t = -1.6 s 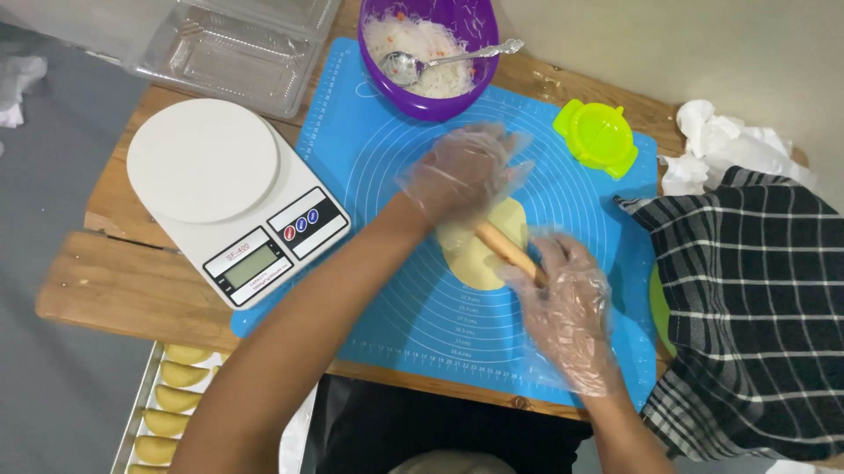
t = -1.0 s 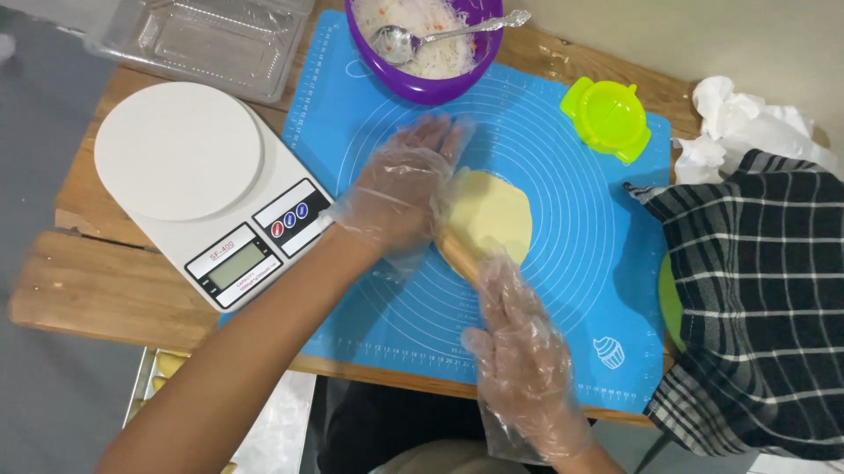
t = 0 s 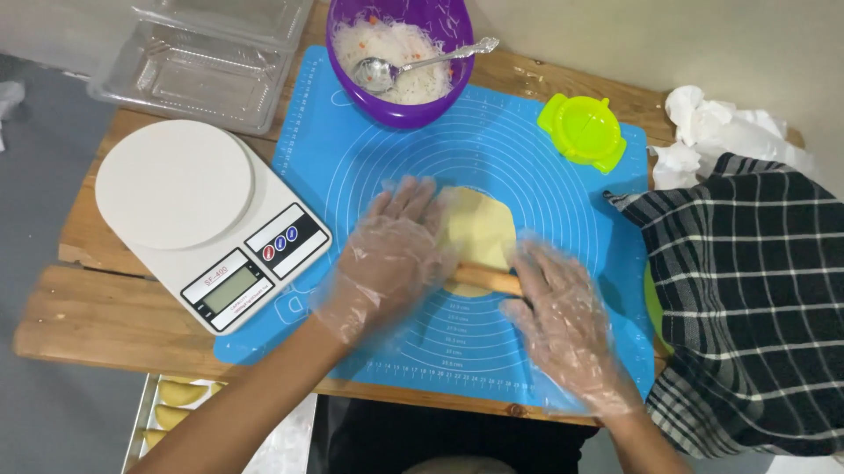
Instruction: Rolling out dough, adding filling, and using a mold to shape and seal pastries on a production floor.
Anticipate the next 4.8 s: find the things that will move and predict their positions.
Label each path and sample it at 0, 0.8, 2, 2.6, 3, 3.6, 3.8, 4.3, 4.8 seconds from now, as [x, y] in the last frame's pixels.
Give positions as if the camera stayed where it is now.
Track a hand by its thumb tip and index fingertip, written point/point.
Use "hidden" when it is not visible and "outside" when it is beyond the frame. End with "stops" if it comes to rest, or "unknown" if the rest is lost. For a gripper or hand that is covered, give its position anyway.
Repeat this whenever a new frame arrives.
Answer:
wooden rolling pin: [485, 278] [501, 189] [497, 219] [513, 170] [490, 192] [480, 267] [468, 276] [472, 228] [480, 225]
left hand: [451, 251]/[441, 194] [487, 131]/[507, 120] [473, 209]/[461, 157] [512, 109]/[488, 79] [462, 158]/[455, 106] [444, 332]/[440, 255] [443, 355]/[431, 275] [452, 199]/[438, 142] [473, 206]/[466, 138]
right hand: [507, 301]/[513, 249] [540, 116]/[553, 74] [513, 225]/[530, 168] [554, 107]/[576, 54] [528, 167]/[551, 116] [504, 294]/[527, 229] [507, 311]/[527, 250] [514, 216]/[532, 165] [514, 227]/[529, 177]

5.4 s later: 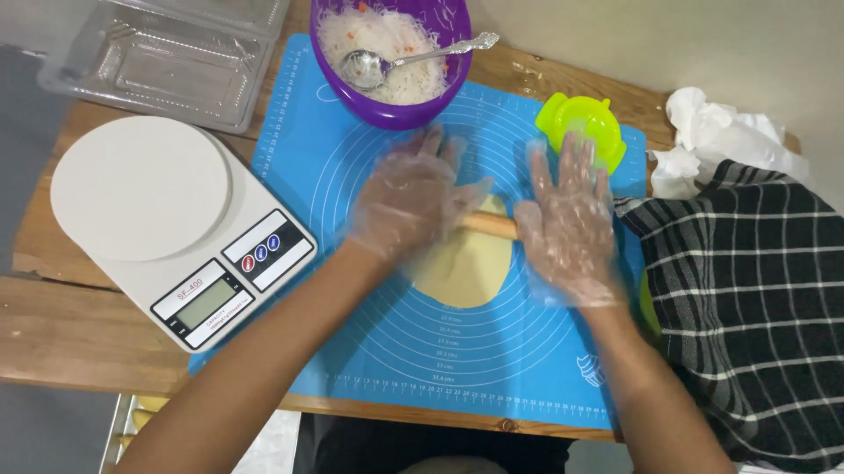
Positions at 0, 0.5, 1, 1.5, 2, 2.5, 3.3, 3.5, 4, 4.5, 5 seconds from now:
wooden rolling pin: [483, 222] [489, 220] [502, 358] outside [600, 381] [608, 321] [554, 293] stops
flat yellow dough round: [462, 252] [462, 252] [462, 252] [462, 252] [450, 284] [467, 264] [474, 272] [477, 276] [502, 326] [500, 340] [539, 268]
lime green dumpling mold: [582, 132] [582, 132] [582, 132] [582, 132] [582, 132] [582, 132] [569, 139] [558, 139] [492, 211] [415, 261] [476, 324]
left hand: [473, 199]/[470, 138] [476, 203]/[462, 135] [468, 408]/[451, 321] [451, 470]/[434, 400] [445, 277]/[436, 272] [460, 219]/[463, 224] [474, 227]/[481, 226] [467, 238]/[478, 232] [510, 300]/[510, 318] [493, 365]/[520, 336] [479, 305]/[517, 282]
right hand: [520, 200]/[536, 149] [524, 200]/[534, 146] [534, 361]/[545, 290] [519, 433]/[514, 401] [602, 414]/[618, 365] [614, 370]/[624, 319] [582, 126]/[604, 123] [561, 144]/[579, 119] [498, 186]/[496, 159] [459, 252]/[453, 229] [660, 271]/[518, 266]

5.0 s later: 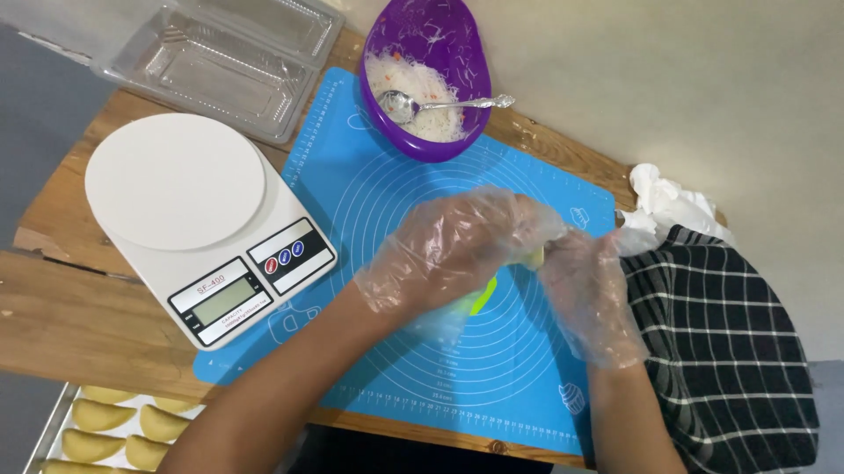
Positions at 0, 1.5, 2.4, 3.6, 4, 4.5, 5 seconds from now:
flat yellow dough round: [527, 257] [470, 276] [467, 252] [471, 254] [474, 255] [477, 251] [476, 246]
lime green dumpling mold: [475, 290] [475, 290] [475, 290] [475, 290] [475, 290] [489, 279] [490, 275]
left hand: [508, 243]/[539, 228] [473, 222]/[483, 203] [457, 207]/[462, 188] [481, 217]/[483, 214] [453, 229]/[465, 210] [441, 273]/[479, 207] [434, 272]/[476, 207]
right hand: [637, 235]/[527, 234] [510, 246]/[504, 247] [494, 222]/[496, 218] [521, 268]/[498, 211] [501, 269]/[491, 227] [522, 288]/[503, 237] [529, 307]/[525, 242]

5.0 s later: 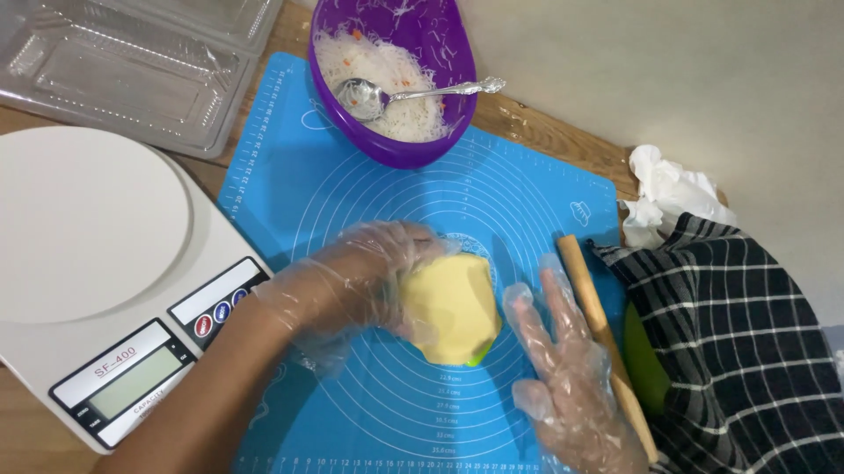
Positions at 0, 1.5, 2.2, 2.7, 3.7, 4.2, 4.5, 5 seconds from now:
flat yellow dough round: [450, 308] [456, 313] [449, 319] [452, 320] [461, 327] [462, 326] [471, 322] [476, 326]
lime green dumpling mold: [470, 350] [461, 322] [420, 289] [426, 296] [430, 305] [428, 303] [458, 324] [509, 360]
left hand: [399, 342]/[447, 256] [408, 333]/[452, 262] [412, 338]/[464, 236] [425, 308]/[459, 237] [420, 332]/[455, 273] [424, 341]/[459, 269] [426, 312]/[457, 271] [426, 334]/[459, 281]
right hand: [517, 377]/[509, 302] [494, 364]/[495, 300] [436, 352]/[434, 287] [434, 365]/[436, 287] [444, 428]/[436, 348] [462, 429]/[454, 364] [470, 430]/[488, 353] [515, 396]/[525, 325]

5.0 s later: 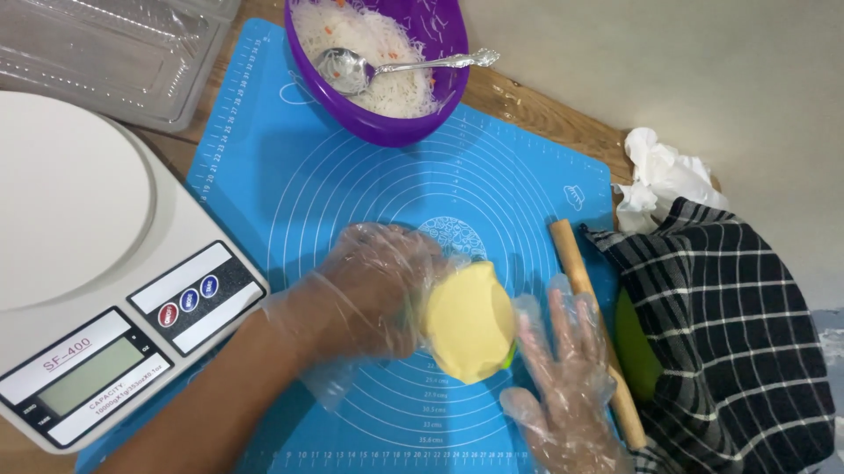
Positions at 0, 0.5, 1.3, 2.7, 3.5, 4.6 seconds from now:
flat yellow dough round: [468, 321] [466, 330] [466, 330] [455, 347] stops
lime green dumpling mold: [501, 355] [500, 360] [498, 366] [448, 344] stops
purple bowl of noodle filling: [377, 55] [377, 55] [377, 55] [330, 74] [357, 124] [347, 122]
ornate metal spoon: [401, 66] [401, 66] [401, 66] [350, 111] [362, 131] [373, 113]
left hand: [417, 330]/[450, 276] [421, 328]/[440, 294] [425, 325]/[442, 289] [294, 88]/[276, 100] [345, 191]/[252, 116] [345, 190]/[236, 111]
right hand: [507, 391]/[517, 319] [498, 357]/[492, 289] [500, 382]/[511, 308] [378, 114]/[375, 104] [380, 110]/[390, 134] [390, 123]/[370, 114]

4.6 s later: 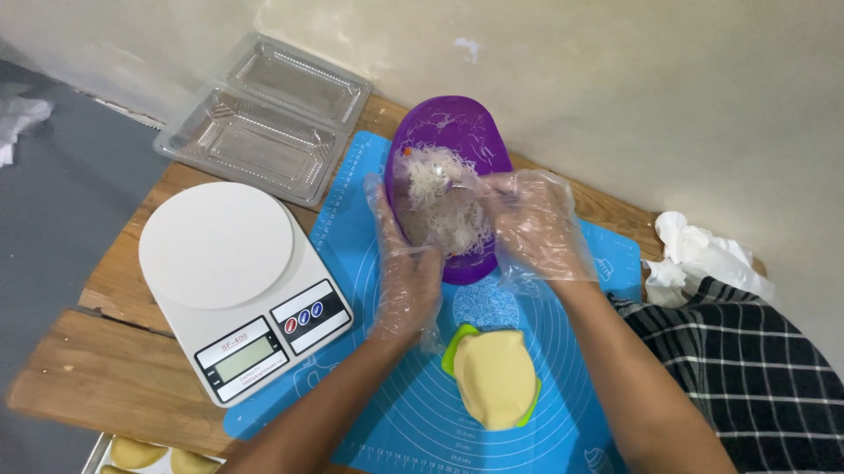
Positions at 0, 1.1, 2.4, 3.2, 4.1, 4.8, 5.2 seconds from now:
purple bowl of noodle filling: [448, 190] [466, 194] [484, 200] [483, 201] [488, 192] [464, 170] [484, 169]
ornate metal spoon: [470, 184] [516, 189] [586, 421] [589, 420] [614, 378] [463, 209] [486, 191]
spoonful of white noodle filling: [437, 172] [487, 181] [554, 383] [519, 390] stops
left hand: [438, 240]/[373, 175] [458, 234]/[390, 177] [467, 234]/[412, 182] [465, 246]/[411, 183] [464, 247]/[414, 181] [451, 208]/[387, 177] [476, 205]/[408, 165]
right hand: [482, 192]/[468, 184] [534, 190]/[545, 197] [606, 413]/[612, 409] [635, 437]/[653, 437] [630, 395]/[646, 386] [525, 224]/[525, 204] [577, 397]/[562, 387]

